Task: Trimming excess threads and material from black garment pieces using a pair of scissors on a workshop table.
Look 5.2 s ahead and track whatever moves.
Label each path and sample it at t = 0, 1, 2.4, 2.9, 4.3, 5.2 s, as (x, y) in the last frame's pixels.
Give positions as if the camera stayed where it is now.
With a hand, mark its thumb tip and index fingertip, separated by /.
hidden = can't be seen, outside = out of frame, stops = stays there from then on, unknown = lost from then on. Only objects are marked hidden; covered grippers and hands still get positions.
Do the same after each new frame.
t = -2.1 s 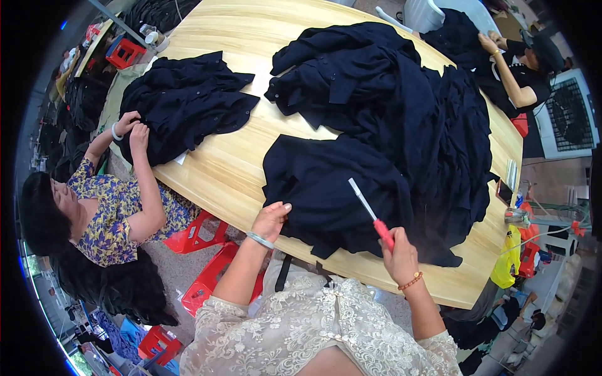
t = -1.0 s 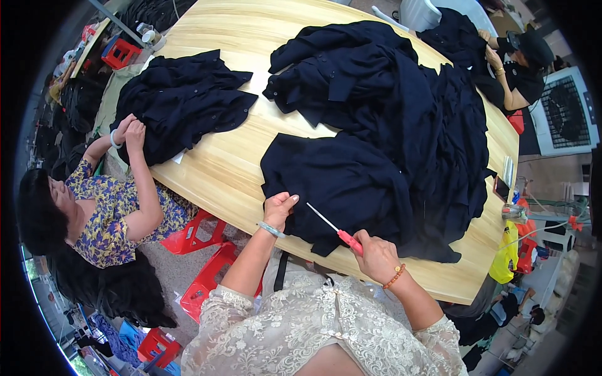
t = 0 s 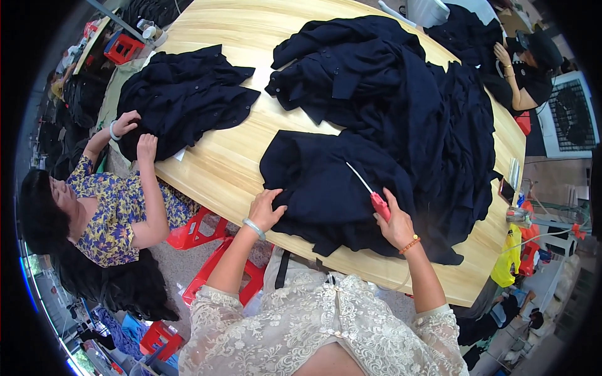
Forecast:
red-handled tool with long metal nozzle: (376, 199) (347, 225) (365, 244) (352, 217) (405, 205) (356, 230)
black shirt: hidden hidden hidden hidden (355, 198) (338, 190)
left hand: (284, 204)/(280, 187) (301, 208)/(301, 203) (309, 208)/(305, 208) (226, 168)/(215, 158) (291, 163)/(301, 158) (286, 194)/(284, 196)
right hand: (376, 216)/(386, 187) (351, 243)/(349, 214) (374, 258)/(380, 249) (354, 228)/(356, 215) (400, 215)/(408, 223) (365, 240)/(372, 231)

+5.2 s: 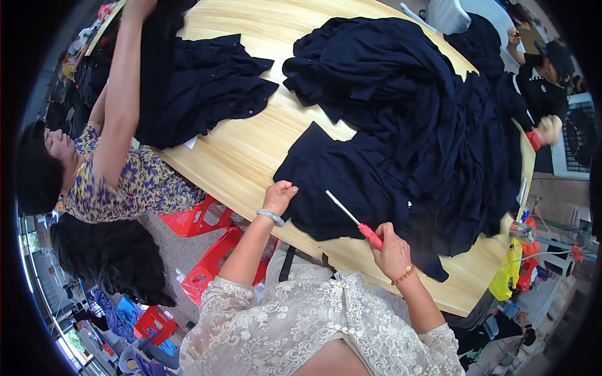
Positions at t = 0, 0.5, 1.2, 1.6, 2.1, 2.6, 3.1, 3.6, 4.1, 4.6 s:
red-handled tool with long metal nozzle: (365, 230) (340, 243) (349, 224) (343, 224) (344, 216) (337, 191) (365, 183) (404, 192) (410, 194) (392, 247)
black shirt: (350, 188) (348, 190) (346, 187) (346, 187) (346, 183) (367, 177) (366, 182) (364, 188) (367, 190) (366, 193)
left hand: (297, 187)/(295, 189) (298, 190)/(295, 193) (306, 186)/(305, 188) (300, 187)/(304, 187) (298, 178)/(303, 180) (330, 172)/(335, 168) (312, 195)/(312, 181) (356, 214)/(367, 218) (349, 217)/(347, 210) (347, 212)/(344, 207)
right hand: (373, 240)/(381, 233) (352, 254)/(357, 245) (358, 238)/(362, 230) (352, 239)/(358, 231) (350, 231)/(355, 218) (335, 209)/(340, 190) (362, 197)/(366, 192) (395, 203)/(400, 193) (400, 207)/(402, 198) (395, 259)/(401, 251)

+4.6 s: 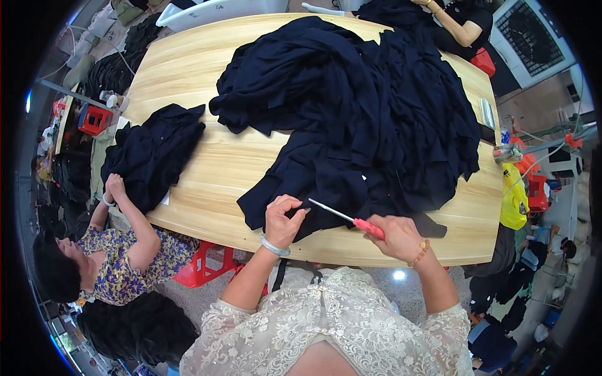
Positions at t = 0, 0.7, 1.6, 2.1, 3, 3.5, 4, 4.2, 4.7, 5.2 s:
red-handled tool with long metal nozzle: (361, 225) (331, 221) (376, 236) (363, 241) (421, 86) (350, 173) (371, 181) (362, 180) (337, 207) (330, 223)
black shirt: (315, 186) (317, 183) (316, 187) (318, 185) (271, 45) hidden hidden hidden hidden hidden
black shirt: hidden hidden hidden hidden (308, 182) (308, 182) (302, 184) (295, 179) stops
left hand: (305, 210)/(301, 206) (328, 227)/(330, 221) (302, 212)/(301, 208) (301, 213)/(300, 209) (121, 99)/(117, 91) (291, 195)/(302, 175) (214, 159)/(219, 153) (210, 168)/(205, 162) (278, 220)/(263, 209) (250, 200)/(248, 203)
right hand: (368, 235)/(372, 225) (335, 237)/(327, 211) (378, 248)/(385, 239) (369, 253)/(377, 245) (413, 95)/(419, 96) (353, 184)/(361, 184) (372, 191)/(376, 189) (364, 190)/(367, 186) (346, 216)/(341, 203) (338, 233)/(338, 215)

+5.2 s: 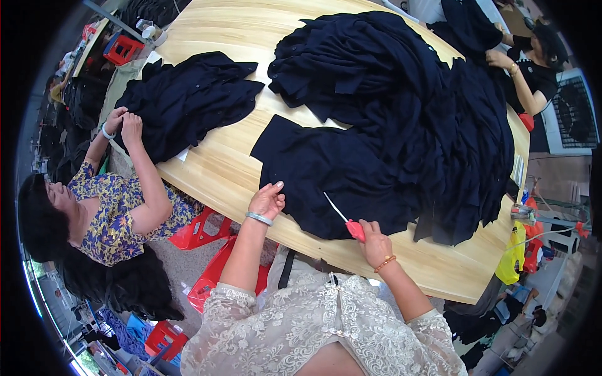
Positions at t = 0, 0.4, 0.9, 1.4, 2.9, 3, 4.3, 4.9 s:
red-handled tool with long metal nozzle: (353, 227) (343, 236) (331, 236) (326, 220) (368, 214) (367, 215) (342, 224) (342, 225)
left hand: (279, 182)/(275, 184) (277, 190)/(274, 194) (276, 189)/(274, 191) (276, 180)/(274, 181) (293, 191)/(291, 182) (295, 190)/(293, 182) (293, 195)/(294, 187) (294, 196)/(295, 190)
right hand: (358, 240)/(362, 222) (352, 246)/(353, 238) (341, 244)/(343, 237) (335, 230)/(340, 225) (369, 228)/(374, 216) (368, 228)/(373, 216) (348, 238)/(355, 230) (347, 239)/(353, 230)

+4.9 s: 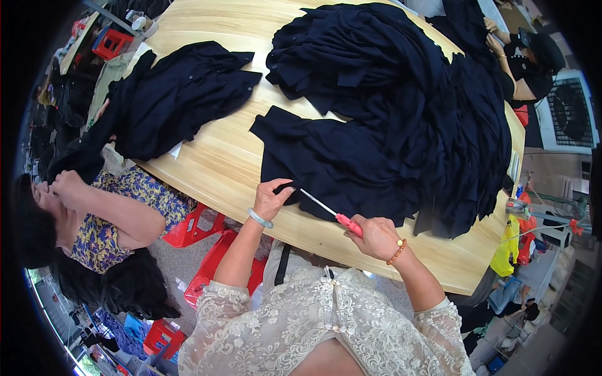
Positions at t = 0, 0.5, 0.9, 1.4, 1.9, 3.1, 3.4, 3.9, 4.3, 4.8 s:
red-handled tool with long metal nozzle: (343, 220) (345, 224) (339, 232) (344, 229) (342, 224) (431, 145) (400, 206) (391, 216) (375, 209) (443, 252)
black shirt: (331, 164) (330, 168) (331, 168) (331, 169) (341, 169) (380, 54) hidden hidden hidden hidden
heap of black shirts: (356, 61) (356, 61) (356, 61) (356, 61) (356, 61) (356, 61) (363, 65) (347, 71) (316, 55) (301, 37)
left hand: (293, 190)/(293, 184) (269, 210)/(267, 206) (278, 183)/(278, 186) (285, 173)/(282, 177) (289, 170)/(290, 174) (298, 12)/outside (420, 85)/(424, 47) (392, 89)/(395, 68) (345, 61)/(347, 39) (294, 24)/(300, 1)
right hand: (349, 234)/(354, 225) (351, 235)/(355, 227) (350, 243)/(352, 233) (351, 239)/(357, 232) (348, 235)/(351, 227) (428, 157)/(434, 143) (396, 216)/(402, 201) (386, 225)/(391, 209) (372, 218)/(374, 202) (436, 248)/(425, 259)

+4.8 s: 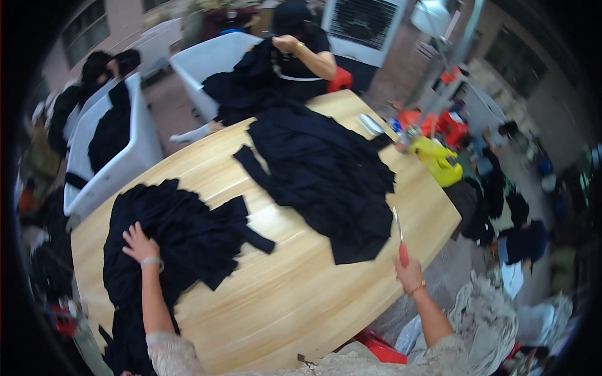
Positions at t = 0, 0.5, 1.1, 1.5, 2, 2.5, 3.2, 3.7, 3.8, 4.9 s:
red-handled tool with long metal nozzle: (404, 251) (410, 196) (371, 179) (356, 238) (364, 340) (357, 326) (351, 268) (322, 239) (306, 243) (261, 276)
stack of black shirts: (325, 179) (325, 179) (332, 178) (320, 212) (301, 293) (289, 312) (289, 312) (289, 312) (289, 312) (333, 281)
left hand: (155, 240)/(142, 221) (287, 218)/(271, 220) (319, 204)/(286, 208) (291, 244)/(268, 239) (240, 311)/(229, 295) (261, 329)/(246, 311) (282, 342)/(280, 335) (246, 330)/(237, 316) (237, 320)/(223, 309) (289, 306)/(285, 297)
right hand: (395, 257)/(398, 270) (404, 205)/(406, 214) (365, 188)/(372, 180) (351, 251)/(357, 246) (375, 341)/(370, 338) (372, 322)/(367, 320) (364, 291)/(357, 270) (324, 259)/(325, 251) (311, 263)/(315, 257) (280, 281)/(282, 278)

